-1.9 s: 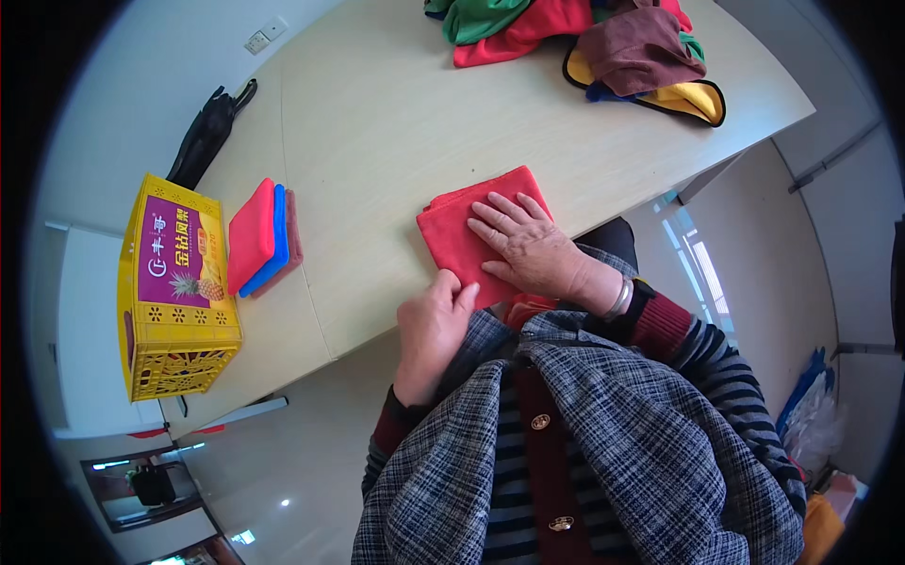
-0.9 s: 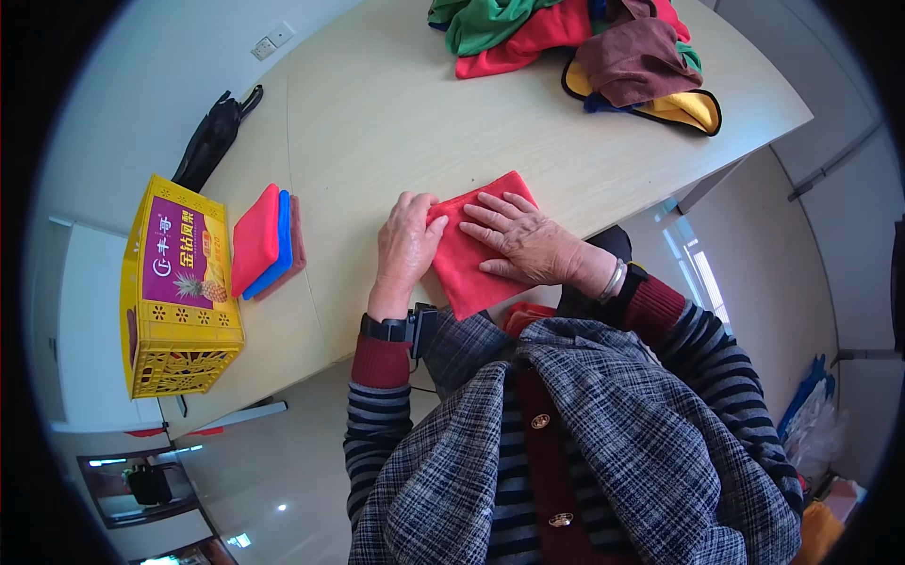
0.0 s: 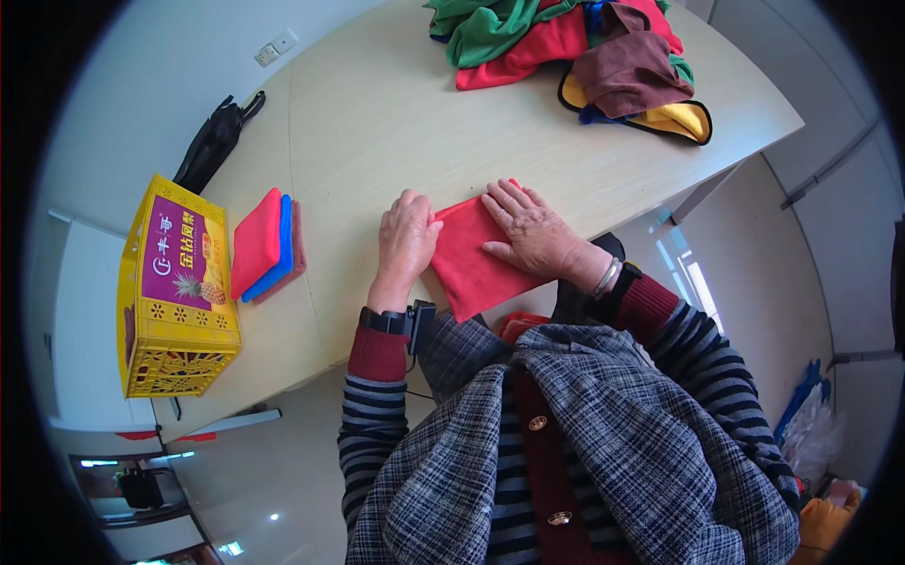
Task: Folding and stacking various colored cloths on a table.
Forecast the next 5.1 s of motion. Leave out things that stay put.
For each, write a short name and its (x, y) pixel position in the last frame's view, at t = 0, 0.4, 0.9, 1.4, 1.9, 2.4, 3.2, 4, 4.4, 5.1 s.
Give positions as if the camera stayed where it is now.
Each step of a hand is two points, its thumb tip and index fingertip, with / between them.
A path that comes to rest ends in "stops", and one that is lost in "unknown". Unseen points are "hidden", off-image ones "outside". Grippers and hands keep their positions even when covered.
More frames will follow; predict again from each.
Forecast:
red folded cloth: (485, 250) (484, 246) (480, 244) (478, 242) (482, 243) (472, 220) (478, 220) (465, 221) (467, 228) (463, 229)
left hand: (442, 218)/(426, 214) (435, 216)/(424, 213) (475, 251)/(454, 219) (478, 254)/(449, 217) (480, 252)/(449, 214) (488, 238)/(466, 201) (484, 232)/(458, 203) (431, 290)/(429, 264) outside (474, 215)/(455, 191)

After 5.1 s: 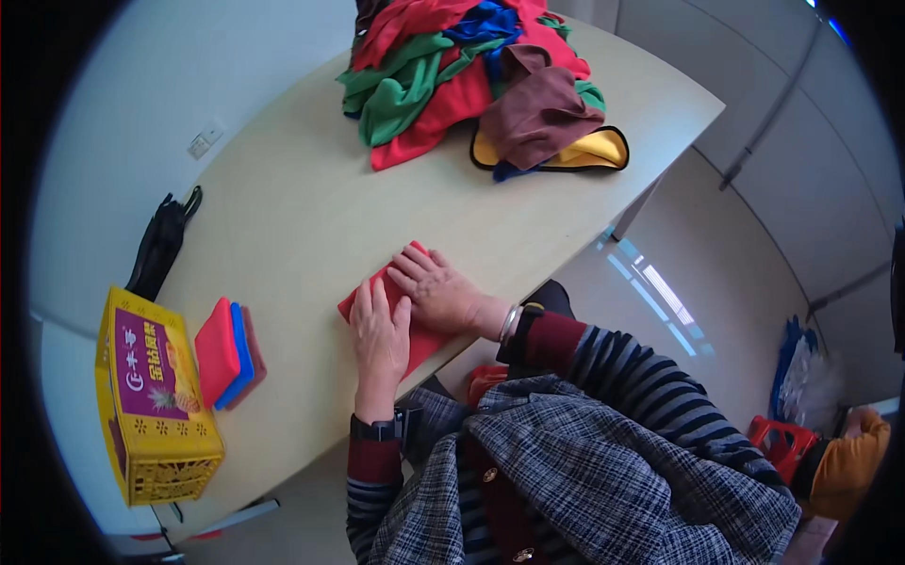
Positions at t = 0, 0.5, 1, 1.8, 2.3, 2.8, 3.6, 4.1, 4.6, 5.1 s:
red folded cloth: (403, 312) (415, 305) (411, 301) (410, 304) (399, 309) (408, 307) (406, 317) (438, 342) (397, 323) (395, 320)
left hand: (409, 300)/(388, 278) (407, 299)/(373, 277) (414, 321)/(375, 293) (438, 356)/(395, 321) (447, 347)/(413, 312) (459, 353)/(423, 314) (461, 348)/(433, 307) (447, 370)/(443, 341) (359, 351)/(349, 343) (363, 344)/(345, 327)
right hand: (403, 307)/(391, 269) (414, 283)/(408, 247) (423, 290)/(415, 253) (465, 286)/(459, 251) (416, 331)/(405, 291) (434, 302)/(419, 265) (458, 315)/(444, 279) (485, 307)/(456, 285) (374, 274)/(377, 267) (368, 345)/(351, 313)

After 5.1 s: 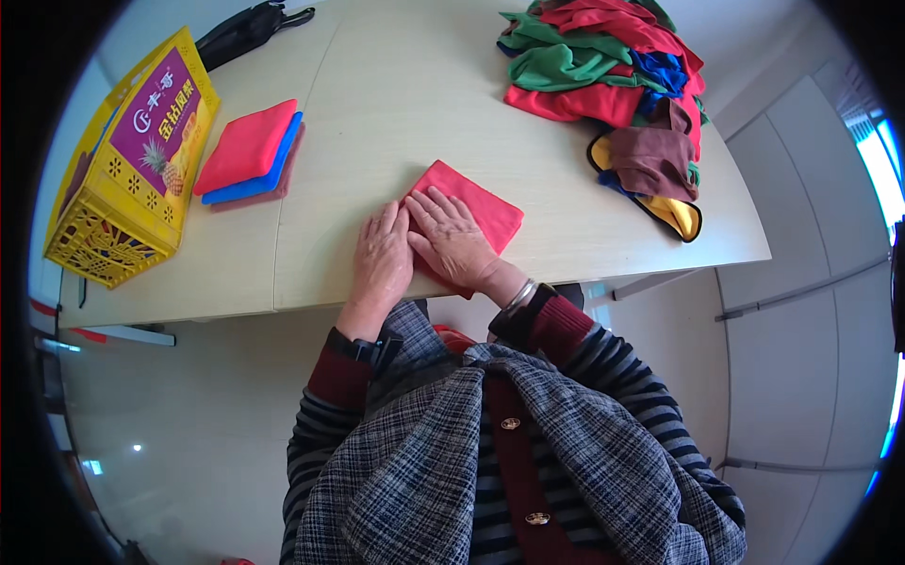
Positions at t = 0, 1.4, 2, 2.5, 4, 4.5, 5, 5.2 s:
red folded cloth: (455, 229) (453, 228) (451, 235) (448, 252) (421, 231) stops
left hand: (409, 230)/(405, 204) (456, 213)/(446, 177) (427, 286)/(410, 248) (427, 305)/(427, 274) (390, 208)/(361, 170) (401, 227)/(393, 182) (421, 243)/(409, 201) (419, 240)/(403, 198)
right hand: (413, 235)/(415, 196) (467, 240)/(490, 199) (426, 289)/(424, 231) (448, 285)/(438, 245) (474, 258)/(470, 259) (446, 241)/(454, 209) (429, 222)/(441, 184) (438, 219)/(452, 183)

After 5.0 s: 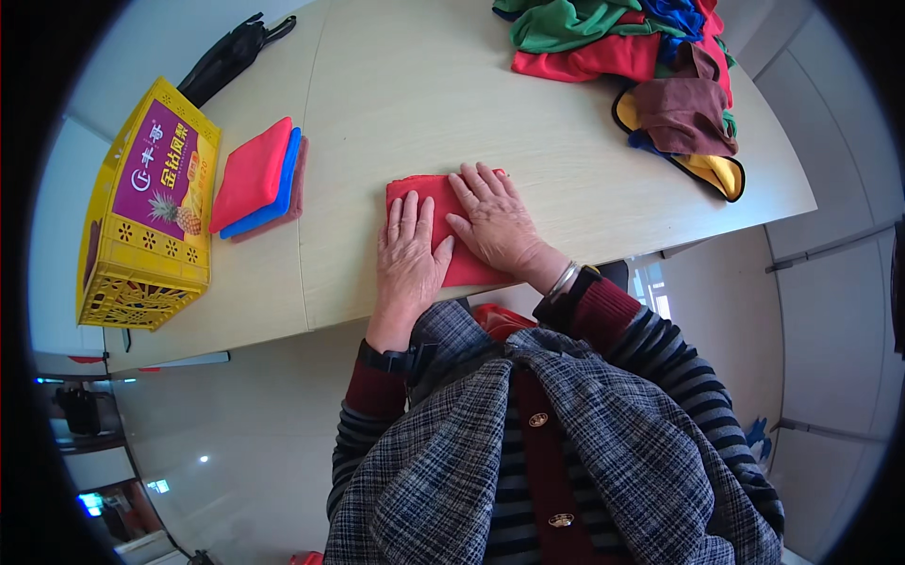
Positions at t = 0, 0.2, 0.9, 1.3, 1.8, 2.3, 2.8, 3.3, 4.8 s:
red folded cloth: (447, 229) (450, 231) (449, 228) (452, 231) (444, 234) (452, 242) (452, 246) (418, 286) (240, 174)
left hand: (447, 239)/(426, 198) (444, 236)/(419, 195) (440, 211)/(417, 177) (402, 226)/(377, 204) (475, 294)/(472, 271) (463, 272)/(425, 229) unknown
right hand: (451, 216)/(458, 173) (461, 211)/(469, 169) (448, 226)/(456, 182) (482, 209)/(491, 170) (456, 223)/(448, 183) (419, 263)/(404, 224) (462, 203)/(460, 164) (440, 257)/(435, 212) (484, 251)/(487, 239)

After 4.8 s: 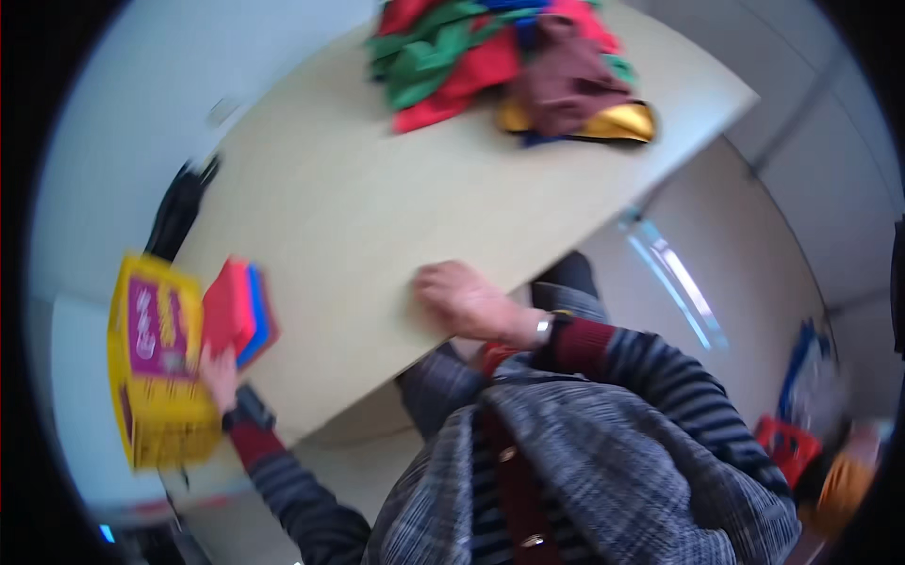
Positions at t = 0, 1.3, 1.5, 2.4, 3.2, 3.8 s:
brown cloth: (568, 82) (472, 229) (435, 252) (393, 169) (380, 232) (382, 223)
left hand: (222, 345)/(216, 330) (366, 299)/(332, 276) (333, 277)/(308, 264) (218, 306)/(215, 301) (177, 326)/(181, 310) (155, 328)/(156, 313)
right hand: (432, 310)/(429, 300) (343, 285)/(346, 267) (333, 252)/(328, 237) outside (589, 48)/(580, 49) (617, 48)/(611, 49)

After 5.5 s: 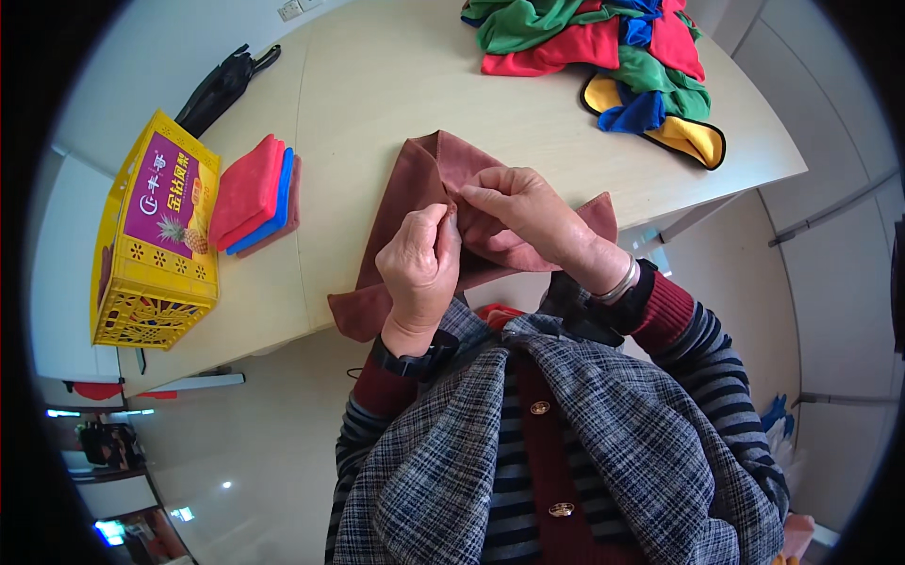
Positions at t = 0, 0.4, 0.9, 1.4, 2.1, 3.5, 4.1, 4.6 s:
brown cloth: (452, 226) (456, 228) (463, 223) (462, 225) (456, 105) (432, 186) (427, 200) (431, 201)
left hand: (449, 213)/(444, 208) (452, 217)/(448, 211) (407, 146)/(399, 142) (408, 143)/(401, 146) (251, 41)/(256, 44) (309, 173)/(312, 166) (399, 289)/(387, 258) (382, 291)/(379, 280)
right hand: (460, 190)/(459, 206) (460, 203)/(462, 214) (476, 235)/(476, 235) (496, 262)/(495, 253) (622, 43)/(624, 38) (391, 283)/(380, 273) (453, 249)/(441, 217) (511, 246)/(496, 219)

